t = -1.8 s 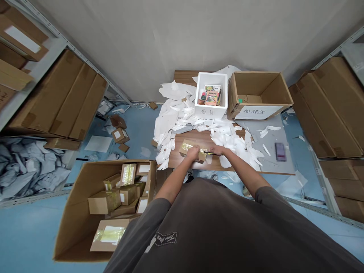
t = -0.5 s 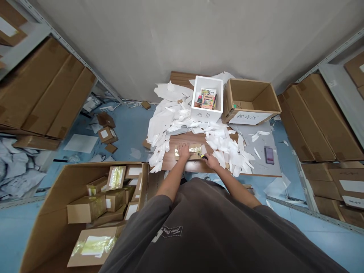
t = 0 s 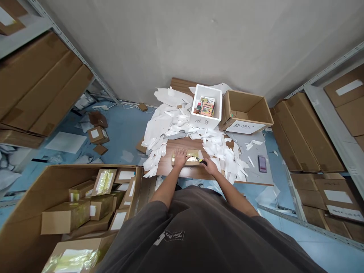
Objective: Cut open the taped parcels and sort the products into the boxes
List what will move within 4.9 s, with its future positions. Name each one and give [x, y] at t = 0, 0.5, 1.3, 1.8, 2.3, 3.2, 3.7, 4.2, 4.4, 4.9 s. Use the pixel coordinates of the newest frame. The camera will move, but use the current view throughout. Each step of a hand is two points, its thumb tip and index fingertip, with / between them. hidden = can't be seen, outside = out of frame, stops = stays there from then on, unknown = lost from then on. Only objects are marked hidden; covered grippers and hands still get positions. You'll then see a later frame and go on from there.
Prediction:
small taped cardboard parcel: [187, 158] [187, 157] [186, 157] [186, 157] [192, 157] [197, 162] stops
yellow and black utility knife: [202, 162] [201, 161] [210, 162] [222, 158] [205, 153] [211, 160] [217, 164] [211, 164] [218, 169] [222, 173]
left hand: [191, 158]/[188, 150] [191, 158]/[188, 150] [188, 155]/[186, 149] [188, 155]/[186, 149] [192, 161]/[186, 155] [199, 171]/[203, 166] [202, 172]/[203, 164] [201, 173]/[202, 160] [200, 172]/[201, 162] [202, 167]/[201, 154]
right hand: [202, 164]/[202, 162] [201, 163]/[202, 161] [210, 165]/[210, 163] [220, 158]/[221, 158] [198, 155]/[202, 153] [205, 162]/[209, 161] [213, 162]/[215, 164] [210, 168]/[214, 167] [210, 169]/[215, 168] [215, 168]/[218, 172]

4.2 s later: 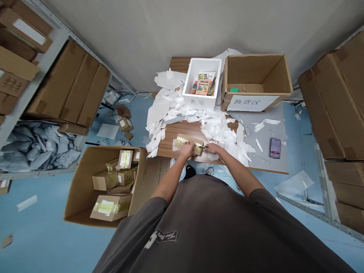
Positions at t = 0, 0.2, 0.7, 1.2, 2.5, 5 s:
small taped cardboard parcel: [189, 144] [190, 145] [189, 145] [189, 145] [189, 143] [176, 139]
yellow and black utility knife: [204, 147] [210, 152] [213, 157] [203, 152] [220, 148] [215, 149]
left hand: [193, 155]/[194, 143] [192, 155]/[194, 145] [194, 149]/[194, 137] [195, 146]/[194, 137] [194, 143]/[192, 137] [171, 153]/[174, 136]
right hand: [203, 151]/[206, 150] [201, 151]/[207, 152] [205, 152]/[210, 156] [203, 154]/[204, 153] [218, 148]/[220, 149] [184, 143]/[187, 144]

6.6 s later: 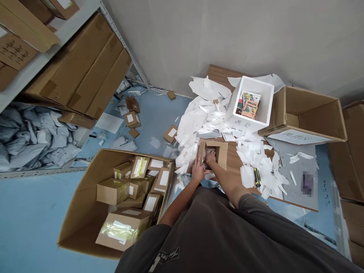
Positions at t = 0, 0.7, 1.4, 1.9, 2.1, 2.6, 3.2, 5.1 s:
small taped cardboard parcel: [212, 155] [212, 154] [211, 156] [209, 154] [204, 155] stops
translucent white wrapping sheet: [209, 154] [208, 156] [206, 156] [211, 160] [227, 157] [240, 169] [246, 169] [248, 172]
pink product packet: hidden hidden hidden hidden [228, 156] [234, 166] [234, 164] [228, 165]
left hand: [208, 170]/[205, 171] [209, 171]/[205, 170] [209, 171]/[205, 171] [206, 171]/[201, 169] [201, 169]/[197, 166] [229, 172]/[230, 168] [235, 169]/[235, 169] [227, 168]/[226, 166]
right hand: [203, 160]/[207, 151] [203, 170]/[203, 156] [206, 162]/[206, 150] [215, 161]/[212, 155] [228, 157]/[231, 152] [234, 171]/[233, 175] [245, 185]/[245, 182] [256, 180]/[259, 179]

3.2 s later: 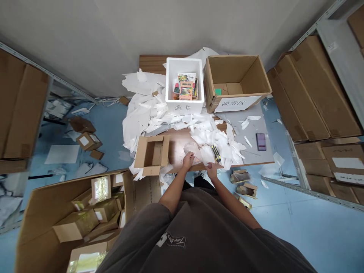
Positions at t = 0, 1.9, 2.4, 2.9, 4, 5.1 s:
translucent white wrapping sheet: [199, 153] [200, 156] [200, 157] [187, 153] stops
pink product packet: [192, 152] [185, 155] [184, 154] [187, 151] [195, 141] [185, 139]
left hand: [194, 156]/[194, 155] [185, 158]/[184, 156] [178, 162]/[178, 161] [182, 154]/[181, 150] [189, 151]/[187, 136] [176, 153]/[174, 134]
right hand: [206, 167]/[207, 164] [214, 159]/[217, 157] [188, 158]/[190, 154] [190, 155]/[192, 152] [202, 150]/[206, 139] [187, 149]/[190, 137]

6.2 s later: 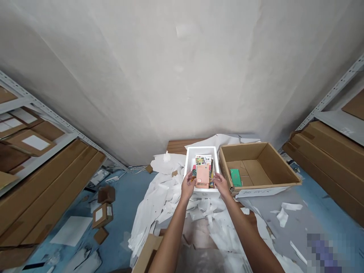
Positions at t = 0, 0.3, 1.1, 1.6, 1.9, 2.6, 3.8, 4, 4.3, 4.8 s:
small taped cardboard parcel: [149, 254] [149, 254] [149, 254] [149, 254] [149, 254] outside outside hidden hidden hidden
translucent white wrapping sheet: [208, 250] [208, 250] [218, 270] [219, 268] outside [169, 259] outside hidden hidden hidden
left hand: [197, 178]/[192, 171] [199, 192]/[196, 183] outside/[199, 270] outside outside outside outside outside outside outside
right hand: [212, 178]/[214, 173] [216, 194]/[218, 189] outside outside outside/[198, 271] outside outside unknown

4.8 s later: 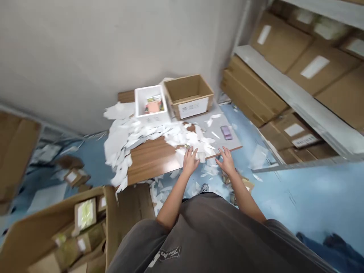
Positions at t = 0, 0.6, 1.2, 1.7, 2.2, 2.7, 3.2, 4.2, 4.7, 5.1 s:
cardboard parcel with shiny yellow tape and label: [85, 214] [85, 214] [85, 214] [85, 214] [88, 215] [80, 222] [56, 243] [156, 154] [159, 152] [159, 150]
left hand: [199, 159]/[197, 149] [108, 223]/[91, 221] [88, 240]/[64, 249] [100, 220]/[80, 228] [96, 219]/[85, 219] [92, 227]/[77, 225] [71, 252]/[46, 250] [150, 162]/[151, 153] [160, 167]/[156, 154] [157, 164]/[157, 152]
right hand: [217, 159]/[217, 148] [120, 199]/[108, 191] [82, 217]/[57, 220] [92, 211]/[73, 216] [100, 205]/[82, 214] [95, 207]/[74, 221] [79, 221]/[46, 241] [158, 162]/[162, 150] [166, 164]/[163, 152] [167, 162]/[161, 153]

